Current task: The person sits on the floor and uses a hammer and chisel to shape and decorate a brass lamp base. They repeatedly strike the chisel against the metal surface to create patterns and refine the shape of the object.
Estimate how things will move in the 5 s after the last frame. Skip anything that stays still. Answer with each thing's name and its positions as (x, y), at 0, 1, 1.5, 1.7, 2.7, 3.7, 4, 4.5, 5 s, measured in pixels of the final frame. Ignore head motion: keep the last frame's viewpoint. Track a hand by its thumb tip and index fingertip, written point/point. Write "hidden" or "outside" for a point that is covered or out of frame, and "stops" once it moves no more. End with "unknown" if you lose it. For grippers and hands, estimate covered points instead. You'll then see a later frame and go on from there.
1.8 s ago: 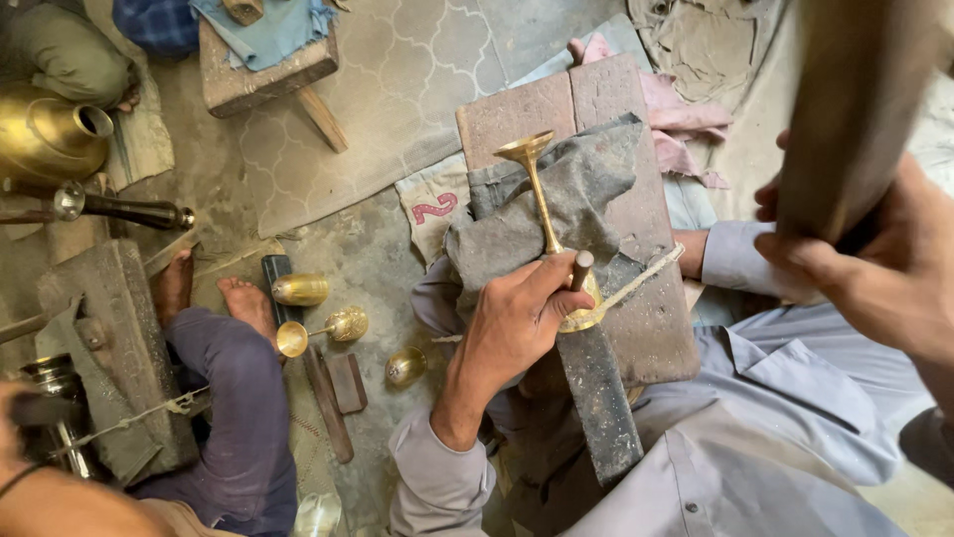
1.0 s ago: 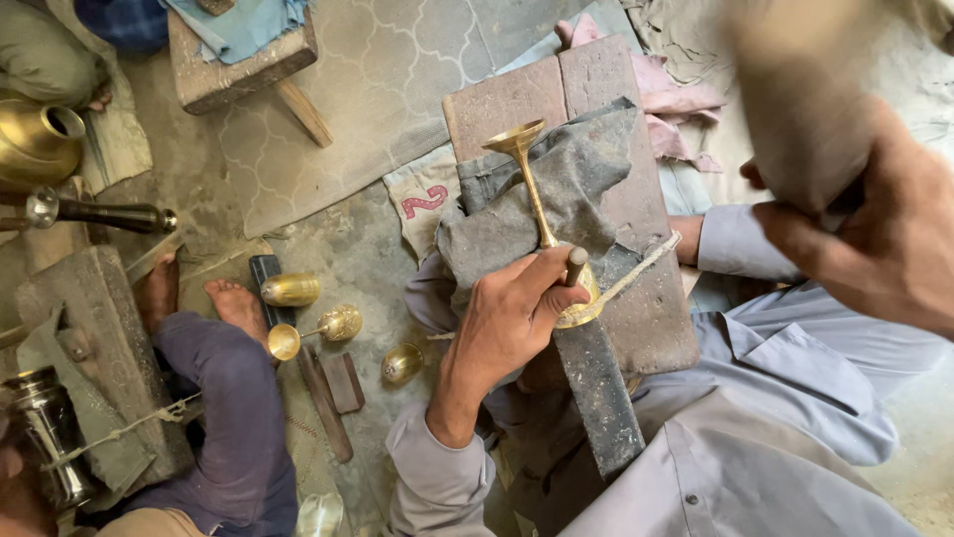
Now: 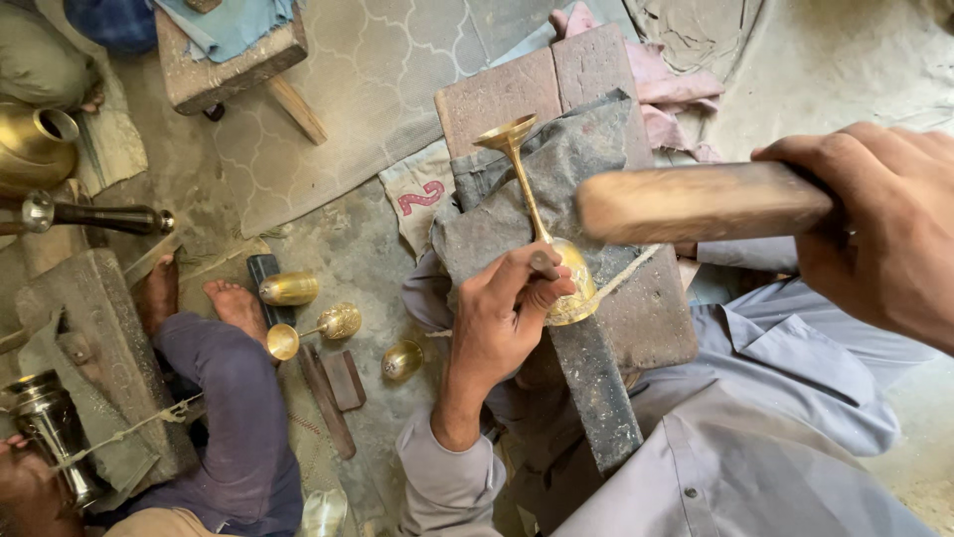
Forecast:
wooden mallet stick: (723, 203) (731, 192) (865, 192) (791, 262) (806, 257) (664, 211) (701, 103) (669, 233) (606, 211)
small metal chisel: (546, 268) (580, 272) (628, 270) (638, 279) (644, 276) (528, 291) (534, 291) (511, 288) (526, 294)
left hand: (572, 282)/(559, 250) (599, 293)/(580, 266) (624, 297)/(621, 262) (630, 309)/(634, 270) (624, 299)/(641, 274) (550, 300)/(529, 278) (560, 306)/(537, 281) (542, 296)/(528, 285) (546, 302)/(530, 283)
right hand: (815, 204)/(773, 148) (802, 230)/(771, 167) (789, 276)/(816, 217) (784, 304)/(802, 257) (768, 302)/(781, 273) (753, 205)/(710, 169) (723, 194)/(696, 125) (791, 216)/(721, 179) (722, 178)/(655, 130)

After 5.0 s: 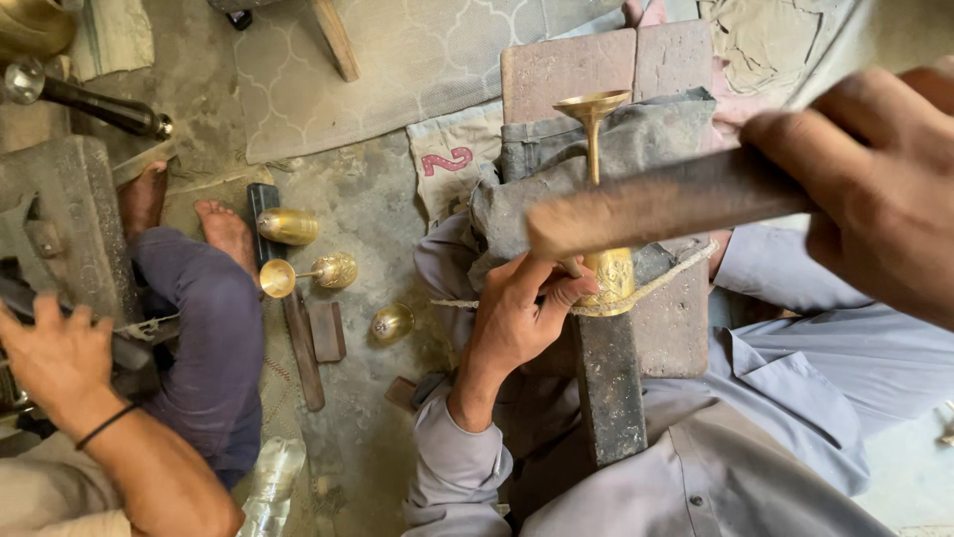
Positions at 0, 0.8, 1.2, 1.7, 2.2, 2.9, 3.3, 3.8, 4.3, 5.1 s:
wooden mallet stick: (686, 198) (820, 182) (792, 271) (798, 312) (787, 326) (838, 316) (925, 329) (879, 211) (672, 151) (883, 361)
small metal chisel: (572, 270) (616, 250) (634, 261) (653, 287) (651, 296) (651, 291) (643, 282) (585, 254) (586, 257) (475, 342)
left hand: (593, 282)/(578, 260) (616, 273)/(615, 236) (616, 278)/(643, 238) (617, 287)/(657, 272) (621, 288)/(668, 282) (624, 297)/(660, 280) (616, 285)/(653, 267) (599, 271)/(589, 242) (595, 275)/(589, 254) (497, 349)/(480, 331)
right hand: (822, 187)/(771, 121) (831, 261)/(871, 207) (850, 288)/(876, 263) (825, 330)/(862, 298) (838, 338)/(860, 315) (826, 332)/(848, 295) (830, 321)/(824, 305) (821, 293)/(891, 251) (728, 229)/(733, 160) (835, 371)/(853, 376)

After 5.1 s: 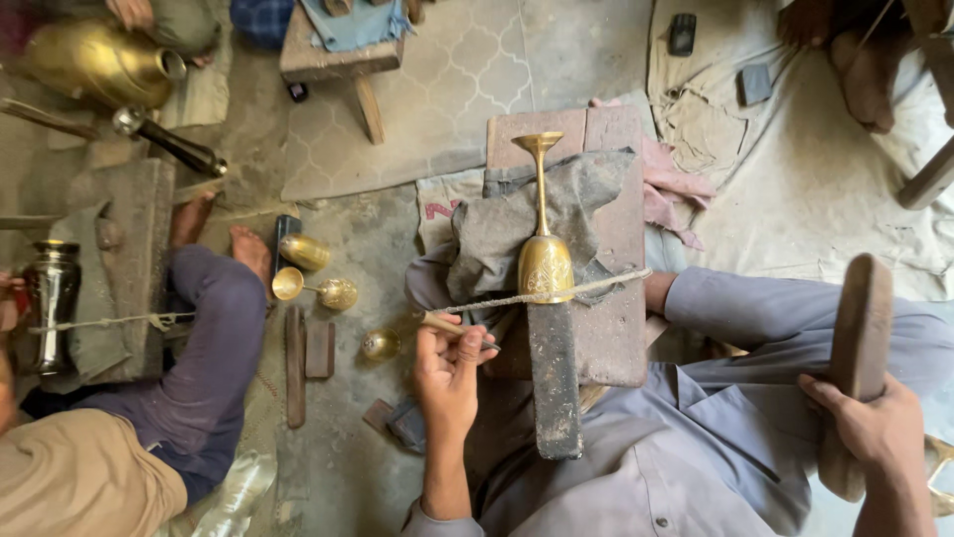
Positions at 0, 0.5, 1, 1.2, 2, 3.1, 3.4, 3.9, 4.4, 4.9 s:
wooden mallet stick: (856, 373) (860, 356) (785, 262) (744, 204) (766, 209) (713, 225) (803, 173) (749, 211) (710, 214) (696, 201)
small metal chisel: (455, 330) (504, 291) (588, 200) (591, 197) (606, 193) (605, 203) (608, 201) (595, 204) (577, 217) (563, 215)
left hand: (472, 334)/(460, 323) (526, 301)/(512, 282) (593, 222)/(589, 185) (594, 220)/(589, 179) (600, 219)/(609, 181) (592, 218)/(609, 185) (590, 218)/(607, 182) (590, 225)/(599, 188) (584, 236)/(583, 197) (572, 226)/(565, 204)
right hand: (810, 385)/(833, 392) (815, 374)/(840, 373) (764, 323)/(792, 280) (738, 269)/(763, 221) (753, 271)/(776, 220) (778, 259)/(788, 194) (781, 238)/(798, 181) (821, 246)/(783, 184) (791, 227)/(755, 179) (801, 212)/(757, 146)

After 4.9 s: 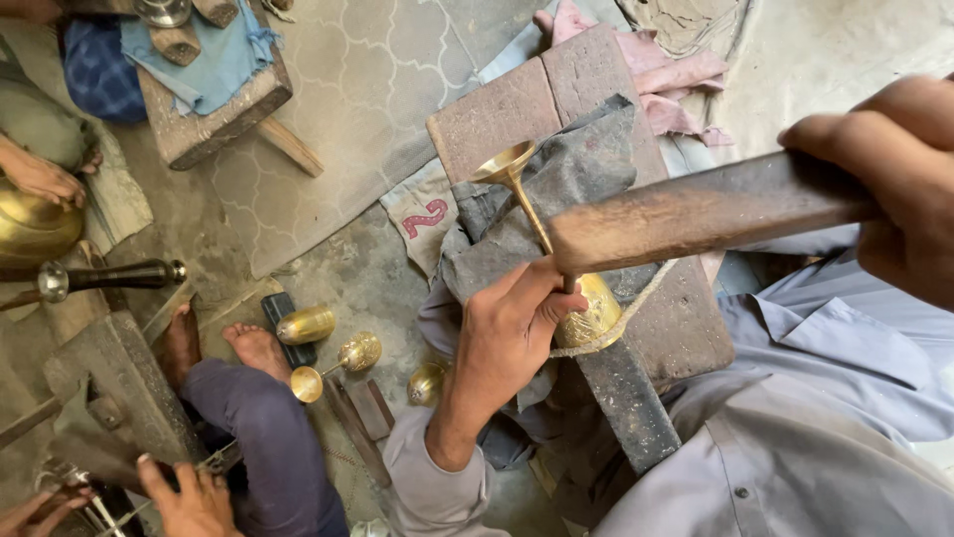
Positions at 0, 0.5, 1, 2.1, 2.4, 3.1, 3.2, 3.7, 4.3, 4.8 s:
wooden mallet stick: (723, 209) (664, 199) (634, 223) (864, 266) (755, 276) (727, 265) (841, 137) (672, 252) (669, 261) (644, 240)
small metal chisel: (569, 283) (548, 279) (546, 298) (595, 318) (596, 322) (579, 316) (577, 315) hidden hidden (556, 321)
left hand: (586, 297)/(567, 266) (574, 294)/(550, 281) (569, 298)/(553, 282) (570, 321)/(594, 300) (566, 319)/(600, 301) (558, 321)/(564, 300) (556, 324)/(567, 304) (559, 323)/(559, 309) (553, 321)/(549, 301) (562, 328)/(555, 311)
right hand: (868, 204)/(793, 128) (818, 192)/(743, 133) (795, 206)/(724, 126) (863, 254)/(833, 209) (820, 242)/(805, 186) (850, 230)/(796, 164) (855, 230)/(786, 166) (795, 234)/(726, 159) (828, 234)/(723, 163) (818, 231)/(716, 174)

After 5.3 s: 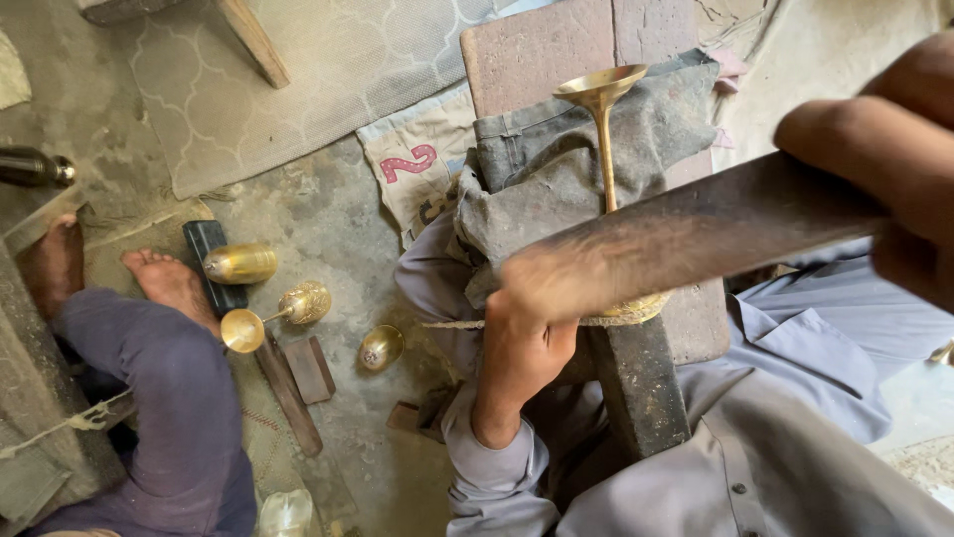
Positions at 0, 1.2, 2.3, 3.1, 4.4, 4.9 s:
wooden mallet stick: (701, 233) (635, 191) (566, 229) (867, 305) (850, 265) (779, 113)
small metal chisel: hidden (563, 283) (564, 296) (528, 315) (534, 311) (550, 276)
left hand: (594, 294)/(581, 272) (584, 291)/(577, 290) (575, 294)/(571, 297) (572, 308)/(541, 290) (566, 298)/(538, 297) (586, 276)/(547, 260)
right hand: (861, 213)/(794, 118) (806, 192)/(720, 125) (713, 208)/(658, 135) (832, 287)/(822, 299) (806, 269)/(815, 278) (789, 205)/(819, 121)

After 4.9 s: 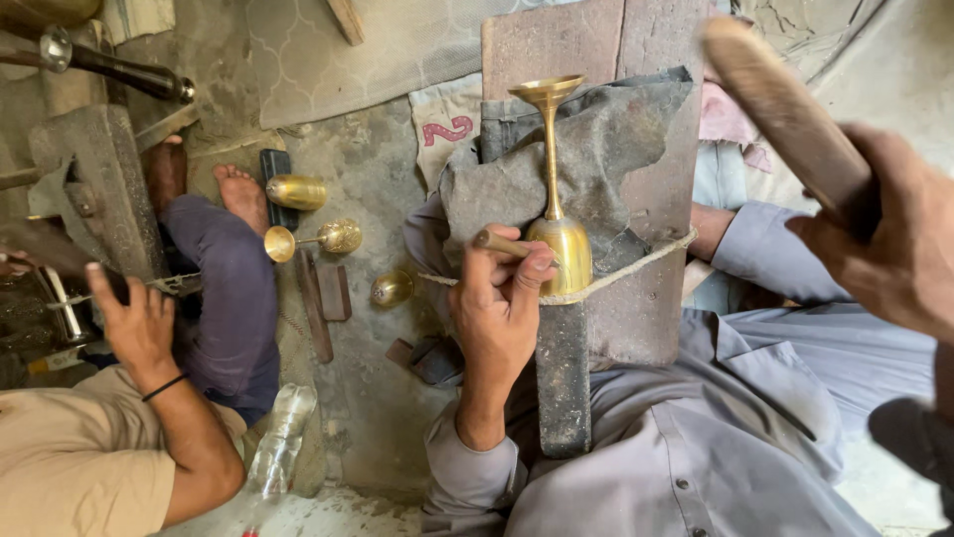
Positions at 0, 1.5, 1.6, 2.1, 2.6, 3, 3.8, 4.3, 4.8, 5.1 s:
wooden mallet stick: (797, 131) (661, 141) (660, 180) (702, 166) (743, 153) (722, 211) (769, 205) (774, 239) (867, 189) (856, 146)
small metal chisel: (513, 248) (552, 242) (564, 244) (578, 238) (594, 242) (607, 259) (612, 255) (620, 259) (481, 230) (485, 220)
left hand: (541, 253)/(516, 235) (585, 249)/(565, 241) (589, 252)/(566, 240) (597, 257)/(573, 238) (599, 263)/(594, 225) (610, 269)/(609, 229) (616, 272)/(618, 236) (622, 268)/(627, 232) (500, 234)/(478, 212) (497, 215)/(480, 201)
right hand: (792, 229)/(841, 145) (750, 195)/(748, 74) (748, 193)/(747, 89) (793, 187)/(788, 95) (825, 200)/(798, 125) (839, 222)/(820, 135) (877, 248)/(837, 166) (853, 252)/(849, 184) (869, 257)/(896, 194) (861, 224)/(863, 175)

